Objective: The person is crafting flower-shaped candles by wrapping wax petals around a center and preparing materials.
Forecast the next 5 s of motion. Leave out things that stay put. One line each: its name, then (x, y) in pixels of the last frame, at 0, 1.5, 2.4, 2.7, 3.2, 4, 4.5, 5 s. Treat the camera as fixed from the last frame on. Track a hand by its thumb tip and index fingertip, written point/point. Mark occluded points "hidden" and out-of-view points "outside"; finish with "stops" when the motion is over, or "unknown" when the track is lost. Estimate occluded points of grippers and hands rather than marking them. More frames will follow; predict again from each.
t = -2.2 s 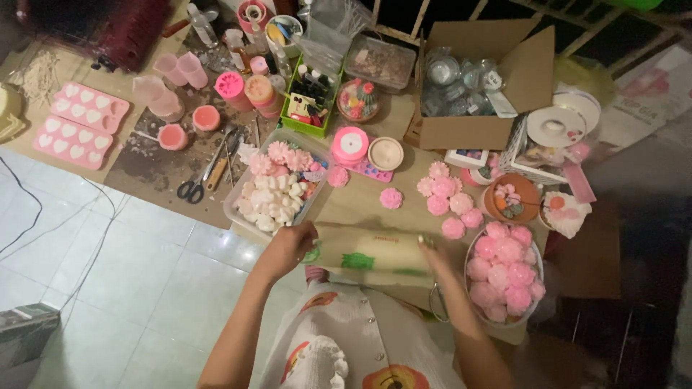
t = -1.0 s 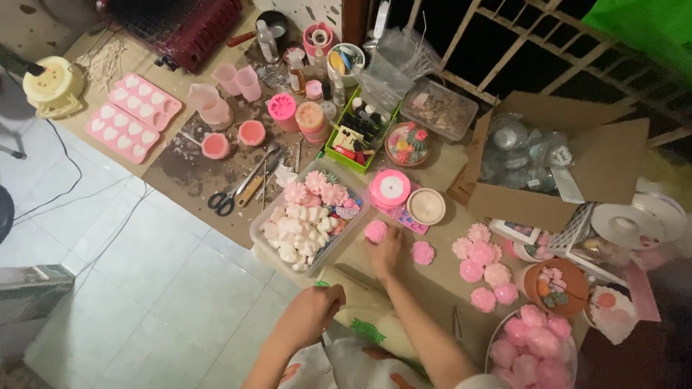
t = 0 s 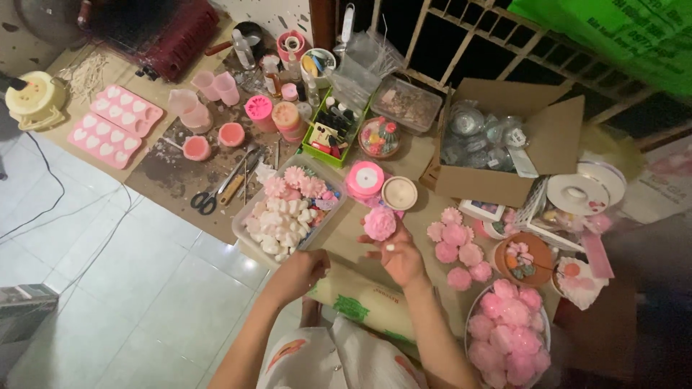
pink flower candle: (379, 224) (336, 261) (343, 262) (351, 259) (344, 268) (345, 267) (345, 264) (353, 254)
silver metal scissors: (435, 311) (435, 311) (435, 311) (435, 311) (435, 311) (399, 350) (373, 315) (378, 303)
left hand: (321, 270)/(324, 267) (330, 246)/(334, 242) (330, 246)/(335, 240) (342, 265)/(350, 247) (345, 262)/(347, 258) (345, 258)/(352, 261) (341, 257)/(352, 257) (347, 251)/(358, 247)
right hand: (389, 248)/(378, 211) (350, 245)/(335, 248) (342, 272)/(338, 259) (350, 273)/(344, 257) (448, 328)/(453, 334) (418, 360)/(377, 373) (386, 312)/(368, 334) (392, 326)/(409, 293)

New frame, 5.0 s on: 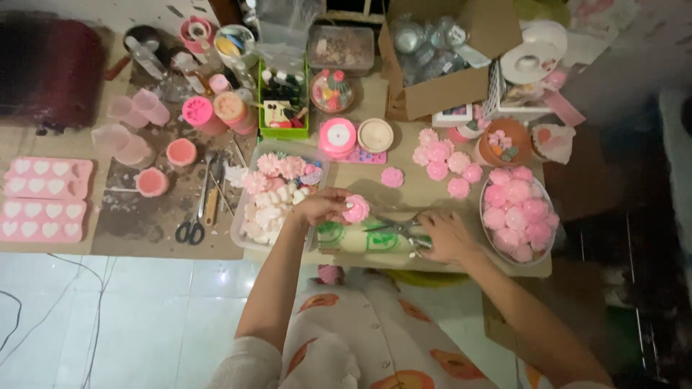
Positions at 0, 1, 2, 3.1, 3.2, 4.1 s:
pink flower candle: (355, 209) (357, 169) (445, 169) (469, 220) (470, 229) (459, 198)
silver metal scissors: (404, 230) (403, 247) (523, 243) stops
piece of clear plastic film: hidden (360, 174) (440, 195) (476, 222) (479, 229) (464, 199)
left hand: (349, 208)/(356, 201) (347, 167)/(351, 166) (422, 159)/(438, 156) (454, 198)/(472, 194) (457, 209)/(474, 203) (447, 203)/(455, 184)
right hand: (419, 251)/(420, 217) (394, 260)/(407, 243) (475, 207)/(467, 193) (472, 199)/(491, 174) (475, 208)/(491, 179) (490, 214)/(490, 207)

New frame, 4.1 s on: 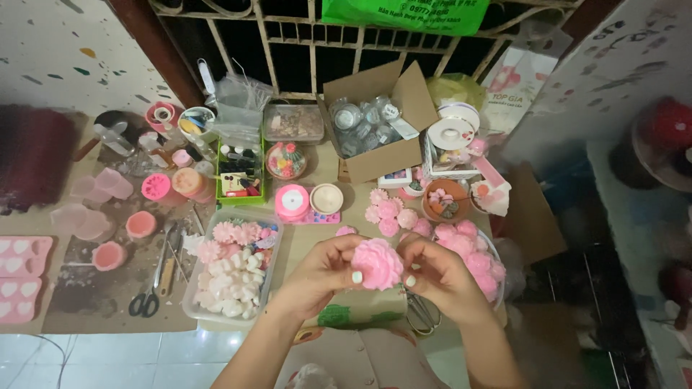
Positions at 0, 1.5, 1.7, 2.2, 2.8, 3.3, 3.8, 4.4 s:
pink flower candle: (376, 265) (366, 272) (364, 272) (374, 234) (379, 232) (389, 239) (385, 224) (359, 223)
piece of clear plastic film: (381, 266) (373, 272) (372, 270) (376, 233) (379, 234) (389, 239) (385, 224) (359, 221)
left hand: (361, 272)/(375, 250) (356, 297)/(369, 255) (356, 297)/(366, 254) (375, 261)/(377, 218) (379, 255)/(386, 214) (383, 248)/(385, 187) (380, 227)/(382, 212) (342, 206)/(359, 200)
right hand: (404, 280)/(406, 272) (396, 280)/(402, 270) (400, 267)/(406, 264) (385, 218)/(382, 210) (380, 245)/(375, 237) (388, 262)/(395, 219) (373, 241)/(408, 214) (366, 262)/(387, 233)

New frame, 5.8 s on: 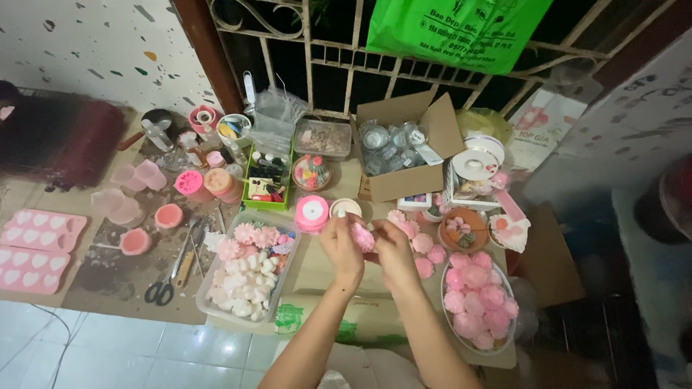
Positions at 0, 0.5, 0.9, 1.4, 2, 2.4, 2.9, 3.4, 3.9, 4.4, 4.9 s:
pink flower candle: (361, 237) (362, 243) (377, 252) (368, 301) (383, 266) (382, 255) (381, 242) stops
pink flower candle: (359, 249) (359, 249) (359, 249) (359, 249) (359, 249) (358, 245) (354, 247) (373, 216) (383, 226) (388, 234) (395, 242)
piece of clear plastic film: (362, 237) (362, 243) (377, 252) (368, 301) (383, 266) (382, 255) (381, 242) stops
left hand: (342, 215)/(358, 221) (347, 213)/(367, 233) (365, 217)/(373, 225) (360, 294)/(367, 294) (287, 306)/(294, 307) (260, 335)/(258, 334) (299, 304)/(300, 301) (351, 231)/(362, 219) (361, 231)/(377, 220) (372, 251)/(380, 224) (373, 257)/(386, 233)
right hand: (375, 231)/(371, 224) (374, 243)/(364, 239) (372, 267)/(386, 231) (363, 311)/(373, 284) (379, 274)/(383, 255) (365, 266)/(366, 240) (352, 262)/(355, 241) (378, 258)/(392, 202) (392, 261)/(407, 204) (396, 275)/(413, 211) (402, 278)/(426, 220)

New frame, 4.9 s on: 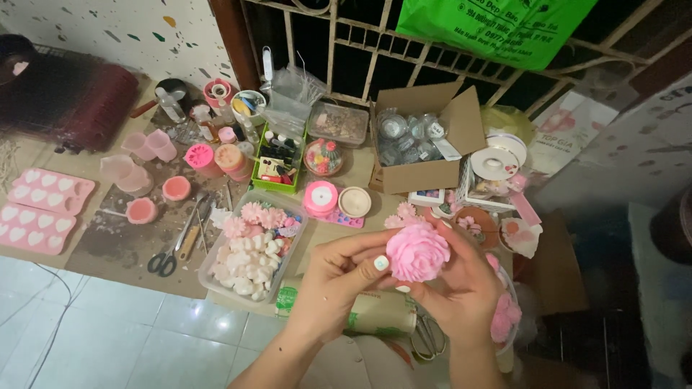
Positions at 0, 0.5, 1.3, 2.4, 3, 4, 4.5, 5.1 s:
roll of plastic wrap with green print: (357, 310) (357, 310) (341, 301) (358, 219) (349, 225) (323, 208) (326, 217) (326, 217)
pink flower candle: (417, 253) (409, 250) (172, 286) (156, 170) (276, 213) (280, 225) stops
left hand: (384, 259)/(398, 234) (380, 242)/(393, 242) (160, 300)/(173, 292) (152, 176)/(156, 175) (275, 213)/(274, 208) (239, 222)/(248, 231) (312, 253)/(344, 253) (354, 299)/(372, 305)
right hand: (412, 282)/(443, 224) (401, 277)/(433, 222) (390, 286)/(391, 286) (347, 240)/(363, 225) (318, 233)/(339, 227) (296, 222)/(303, 201) (347, 293)/(342, 297) (393, 335)/(399, 321)

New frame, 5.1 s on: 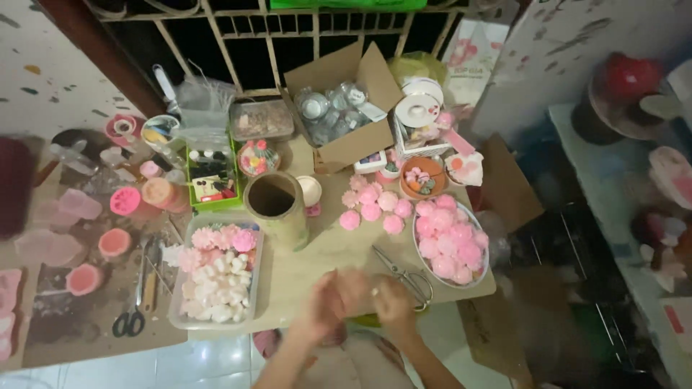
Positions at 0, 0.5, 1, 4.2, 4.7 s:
silver metal scissors: (404, 278) (408, 266) (404, 256) hidden hidden
small clear plastic packet: hidden hidden hidden (440, 151) (469, 133)
left hand: (333, 272)/(353, 271) (271, 289)/(276, 291) (333, 291)/(324, 279) unknown
right hand: (382, 292)/(383, 278) (410, 282)/(421, 277) (412, 285)/(428, 274) (446, 165)/(446, 170) (487, 138)/(482, 132)

